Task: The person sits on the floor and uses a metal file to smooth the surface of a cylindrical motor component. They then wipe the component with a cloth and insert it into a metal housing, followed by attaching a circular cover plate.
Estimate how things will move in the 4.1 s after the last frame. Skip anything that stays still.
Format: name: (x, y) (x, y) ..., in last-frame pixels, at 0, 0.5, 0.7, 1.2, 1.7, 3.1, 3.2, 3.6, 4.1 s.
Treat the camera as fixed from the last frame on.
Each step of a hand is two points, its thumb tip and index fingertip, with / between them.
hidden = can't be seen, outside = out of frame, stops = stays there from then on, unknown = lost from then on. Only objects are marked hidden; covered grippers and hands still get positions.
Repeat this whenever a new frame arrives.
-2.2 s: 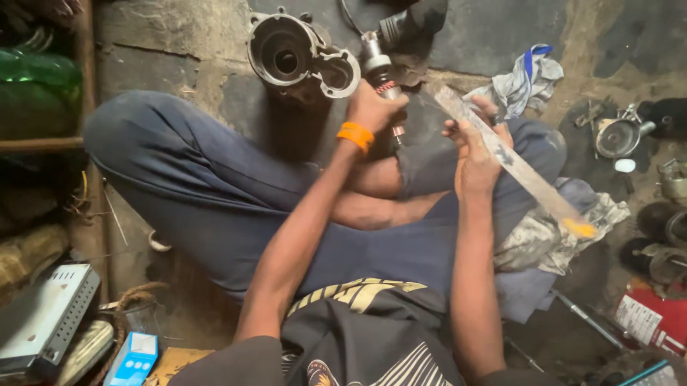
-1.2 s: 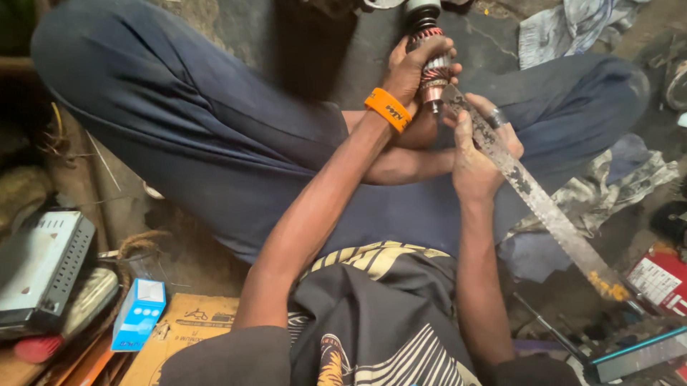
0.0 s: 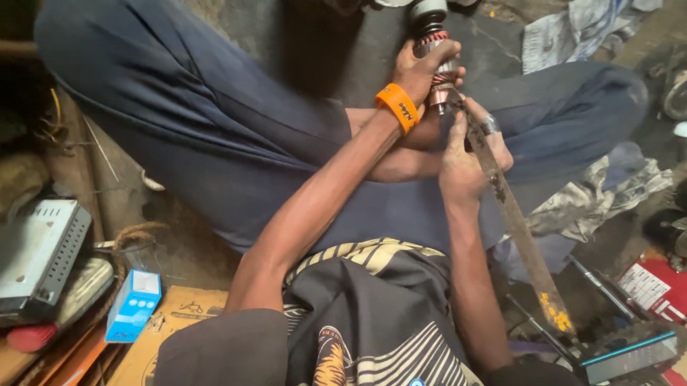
cylindrical motor armature with copper windings: (437, 58) (437, 65) (433, 67) (444, 66) (435, 62) (429, 72) (429, 75) (430, 72) (431, 69)
long flat metal blade with yellow end: (511, 209) (546, 191) (540, 192) (534, 205) (515, 229) (507, 217) (502, 224) (510, 220) (514, 211)
left hand: (457, 43)/(443, 40) (450, 38)/(445, 36) (447, 48)/(444, 52) (458, 46)/(449, 48) (450, 46)/(447, 59) (442, 57)/(435, 59) (442, 59)/(434, 63) (446, 57)/(436, 60) (448, 55)/(441, 56)
right hand: (460, 113)/(470, 99) (480, 100)/(491, 90) (479, 122)/(487, 109) (473, 122)/(479, 109) (468, 126)/(478, 112) (459, 130)/(467, 117) (458, 131)/(466, 117) (458, 132)/(464, 118) (462, 126)/(468, 114)

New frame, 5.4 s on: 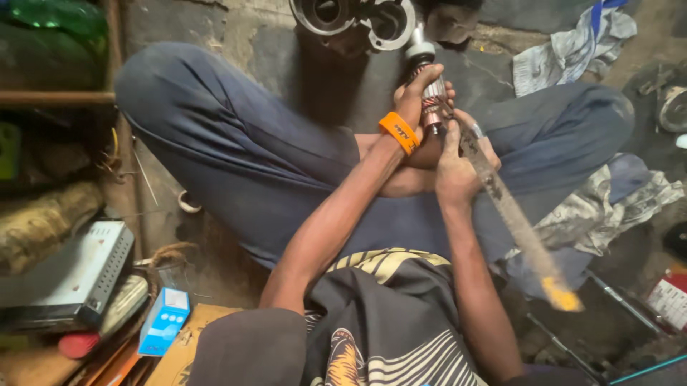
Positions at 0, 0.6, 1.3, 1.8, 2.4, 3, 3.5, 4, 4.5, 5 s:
long flat metal blade with yellow end: (508, 207) (517, 207) (510, 206) (503, 206) (527, 205) (506, 201) (501, 204) (515, 205) stops
right hand: (454, 120)/(459, 112) (458, 128)/(463, 118) (456, 124)/(460, 113) (454, 124)/(460, 114) (469, 128)/(474, 120) (456, 122)/(462, 110) (457, 122)/(463, 112) (462, 125)/(467, 115) stops

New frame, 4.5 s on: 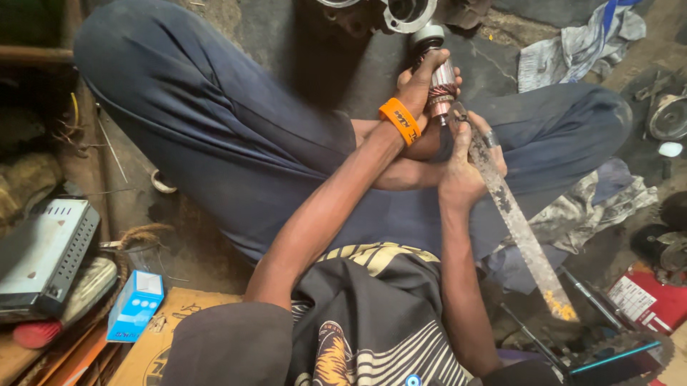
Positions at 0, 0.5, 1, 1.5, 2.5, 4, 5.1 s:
long flat metal blade with yellow end: (510, 208) (508, 210) (524, 202) (522, 205) (496, 207) (511, 207) (498, 205)

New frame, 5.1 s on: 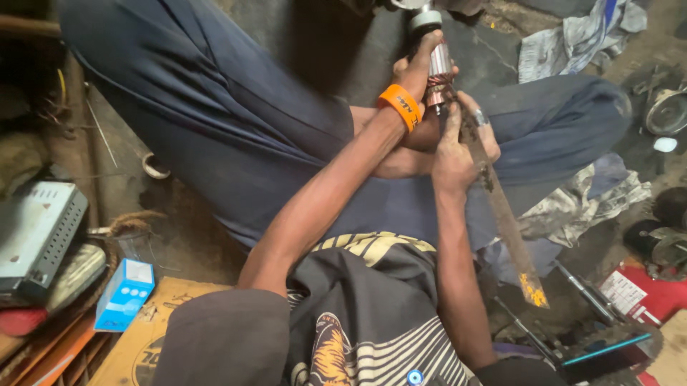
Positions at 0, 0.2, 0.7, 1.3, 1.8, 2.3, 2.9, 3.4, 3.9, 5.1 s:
long flat metal blade with yellow end: (496, 194) (505, 210) (517, 193) (519, 187) (512, 197) (499, 197) (516, 197) (512, 190) (509, 194) (499, 190)

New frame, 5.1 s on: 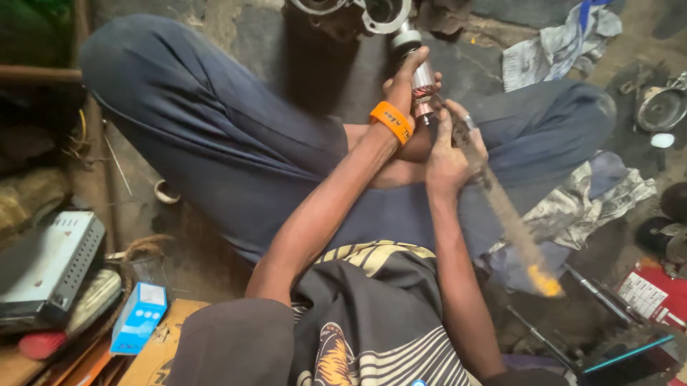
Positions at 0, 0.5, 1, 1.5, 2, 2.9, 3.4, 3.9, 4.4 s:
long flat metal blade with yellow end: (494, 193) (512, 195) (500, 198) (490, 194) (508, 192) (493, 194) (482, 195) (506, 193) (492, 197)
left hand: (425, 50)/(426, 58) (425, 46)/(424, 67) (421, 48)/(425, 59) (421, 50)/(426, 65) (418, 49)/(426, 63) (419, 49)/(425, 64) (413, 49)/(422, 60) stops

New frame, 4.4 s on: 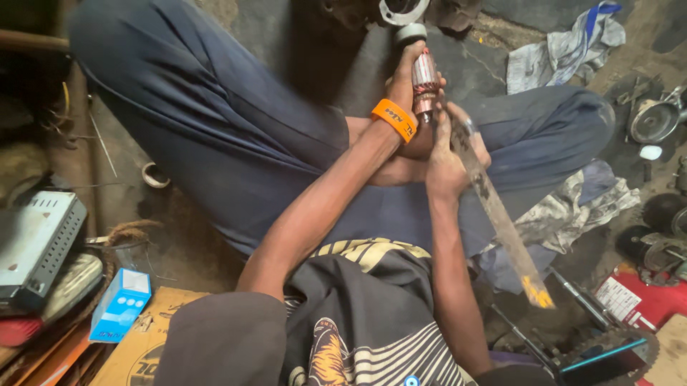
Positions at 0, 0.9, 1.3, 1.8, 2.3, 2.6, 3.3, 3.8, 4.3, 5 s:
long flat metal blade with yellow end: (491, 200) (513, 193) (510, 194) (499, 191) (488, 200) (495, 198) (507, 194) (500, 195) (502, 195) (517, 189)
left hand: (419, 43)/(430, 63) (413, 35)/(428, 49) (415, 33)/(430, 48) (411, 39)/(430, 54) (410, 40)/(428, 54) (410, 39)/(429, 51) (416, 41)/(428, 59) (417, 43)/(430, 59) (418, 40)/(431, 56) (416, 38)/(428, 52)
right hand: (443, 114)/(449, 105) (457, 115)/(463, 106) (449, 114)/(454, 107) (445, 112)/(451, 103) (441, 115)/(448, 105) (443, 115)/(450, 105) (446, 115)/(452, 106) (443, 111)/(450, 103) (444, 112)/(449, 104) (454, 111)/(460, 105)

